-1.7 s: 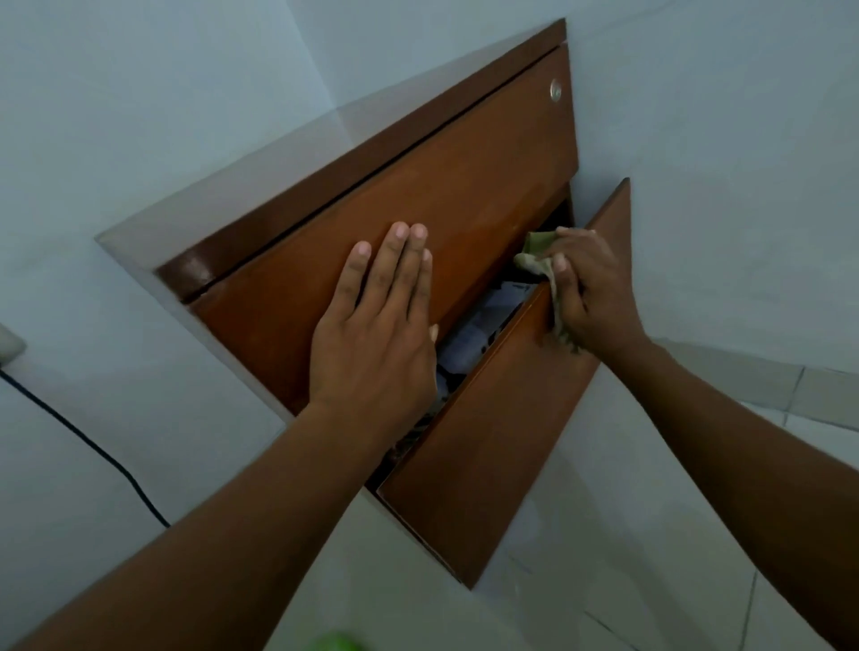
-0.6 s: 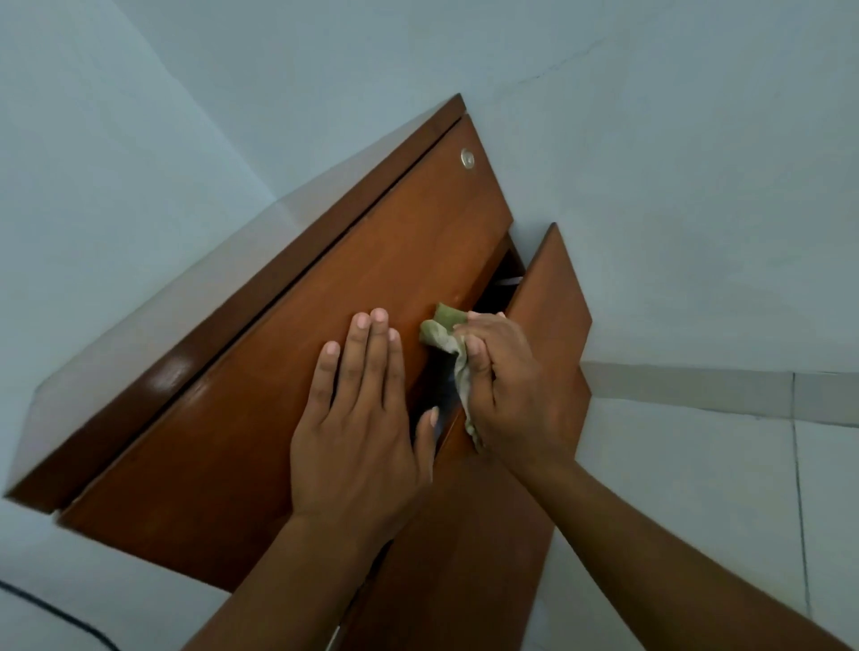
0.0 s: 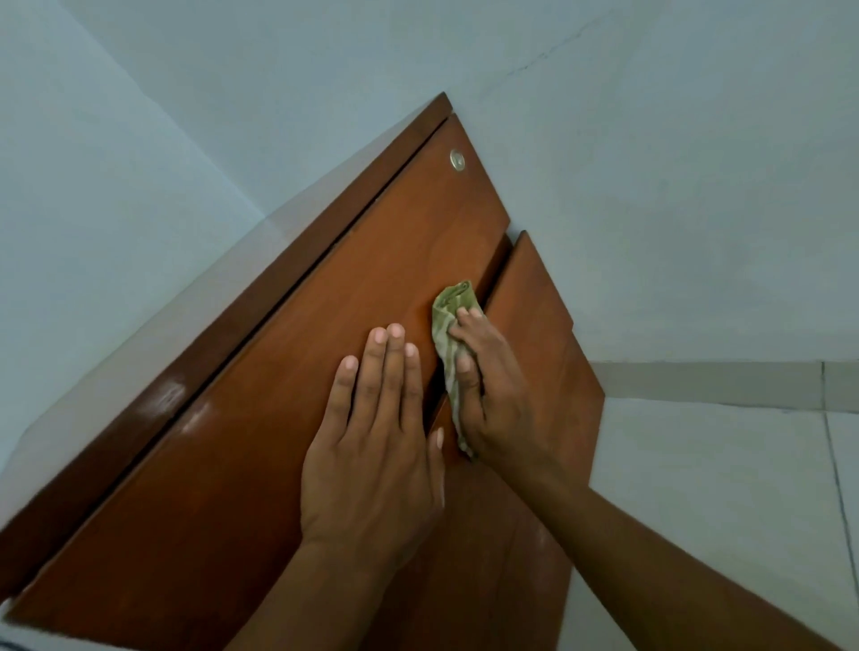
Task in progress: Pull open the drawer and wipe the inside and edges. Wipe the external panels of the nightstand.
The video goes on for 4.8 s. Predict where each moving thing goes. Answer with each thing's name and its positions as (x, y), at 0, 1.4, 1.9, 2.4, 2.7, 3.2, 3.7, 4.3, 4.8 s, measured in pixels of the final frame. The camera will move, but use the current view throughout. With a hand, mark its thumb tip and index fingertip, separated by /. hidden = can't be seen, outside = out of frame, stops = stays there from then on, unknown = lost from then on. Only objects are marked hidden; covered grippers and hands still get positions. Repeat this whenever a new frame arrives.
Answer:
green checked cloth: (451, 322) (515, 413) (425, 481) (557, 317) (508, 538) (538, 349) (557, 400) (501, 406) (481, 435)
brown wooden drawer: (481, 477) (448, 458) stops
brown wooden drawer: (574, 450) (574, 450) (574, 450) (574, 450) (574, 450) (574, 450) (574, 450) (574, 450) (541, 595)
left hand: (438, 426)/(402, 344) (443, 439)/(427, 359) (383, 508)/(368, 410) (472, 476)/(470, 396) (468, 475)/(462, 397) (469, 481)/(468, 406) (473, 501)/(474, 429) outside/(487, 597) outside/(495, 598)
right hand: (462, 355)/(452, 323) (550, 385)/(538, 378) (421, 535)/(441, 472) (565, 333)/(555, 319) (517, 539)/(511, 508) (535, 377)/(550, 352) (571, 387)/(560, 382) (508, 413)/(507, 391) (491, 459)/(491, 422)

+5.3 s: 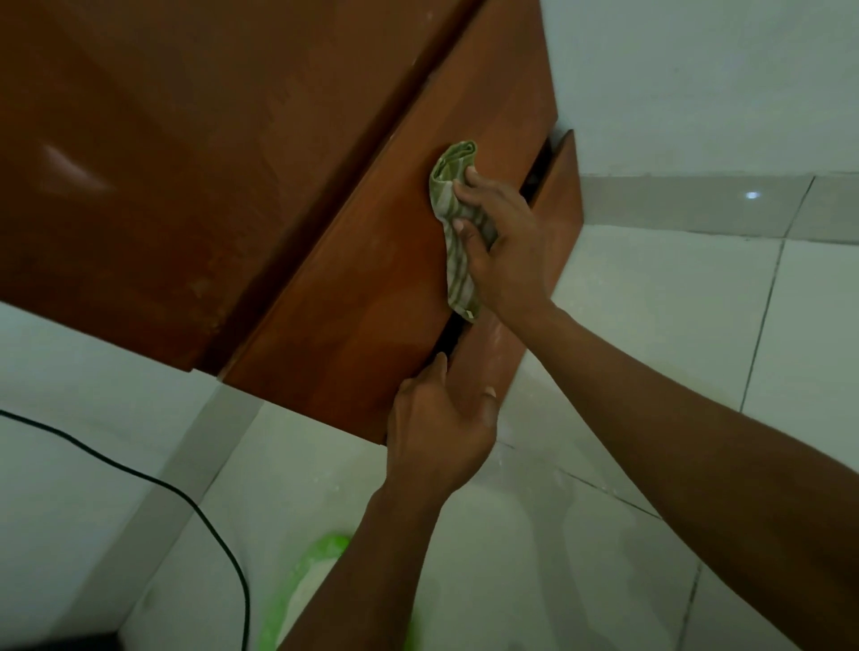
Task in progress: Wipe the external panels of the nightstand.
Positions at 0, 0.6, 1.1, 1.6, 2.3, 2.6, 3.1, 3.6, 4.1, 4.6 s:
green checked cloth: (452, 215) (468, 289) (439, 374) (509, 241) (548, 168) (504, 251) (573, 208) (507, 263) (558, 231) (479, 339)
brown wooden drawer: (501, 342) (517, 310) (517, 310) (517, 310) (517, 310) (517, 310) (517, 310) (523, 296) (518, 268) (518, 268)
left hand: (488, 383)/(439, 345) (435, 393)/(422, 340) (419, 366)/(401, 289) (460, 371)/(417, 302) (482, 366)/(443, 299) (494, 278)/(464, 212) (506, 257)/(484, 192) (481, 236)/(491, 160) (491, 249)/(495, 170) (489, 244)/(497, 172)
right hand: (464, 219)/(465, 185) (473, 280)/(464, 254) (463, 380)/(449, 365) (538, 243)/(524, 235) (574, 158)/(564, 158) (524, 251)/(512, 243) (606, 205)/(590, 202) (497, 299)/(515, 270) (567, 236)/(560, 228) (460, 369)/(481, 337)

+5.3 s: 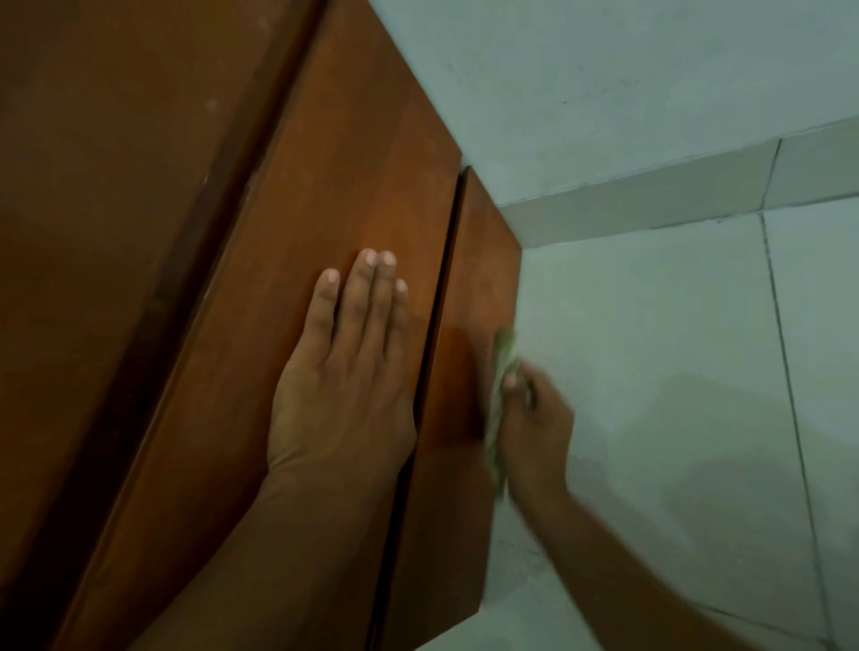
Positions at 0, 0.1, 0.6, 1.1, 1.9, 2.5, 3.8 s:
green checked cloth: (499, 403) (471, 514) (500, 300) (510, 322) (460, 292) (462, 369) (474, 312)
right hand: (518, 380)/(503, 377) (482, 496)/(468, 482) (491, 327)/(499, 305) (518, 310)/(511, 301) (466, 302)/(462, 289) (466, 373)/(458, 377) (491, 331)/(483, 314)

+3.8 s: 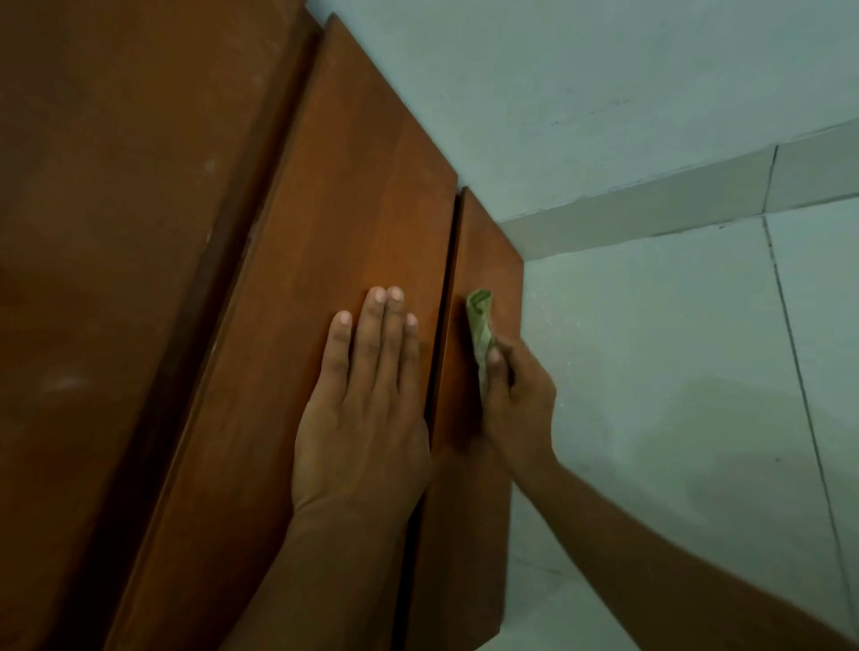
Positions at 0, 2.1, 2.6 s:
green checked cloth: (481, 333) hidden outside

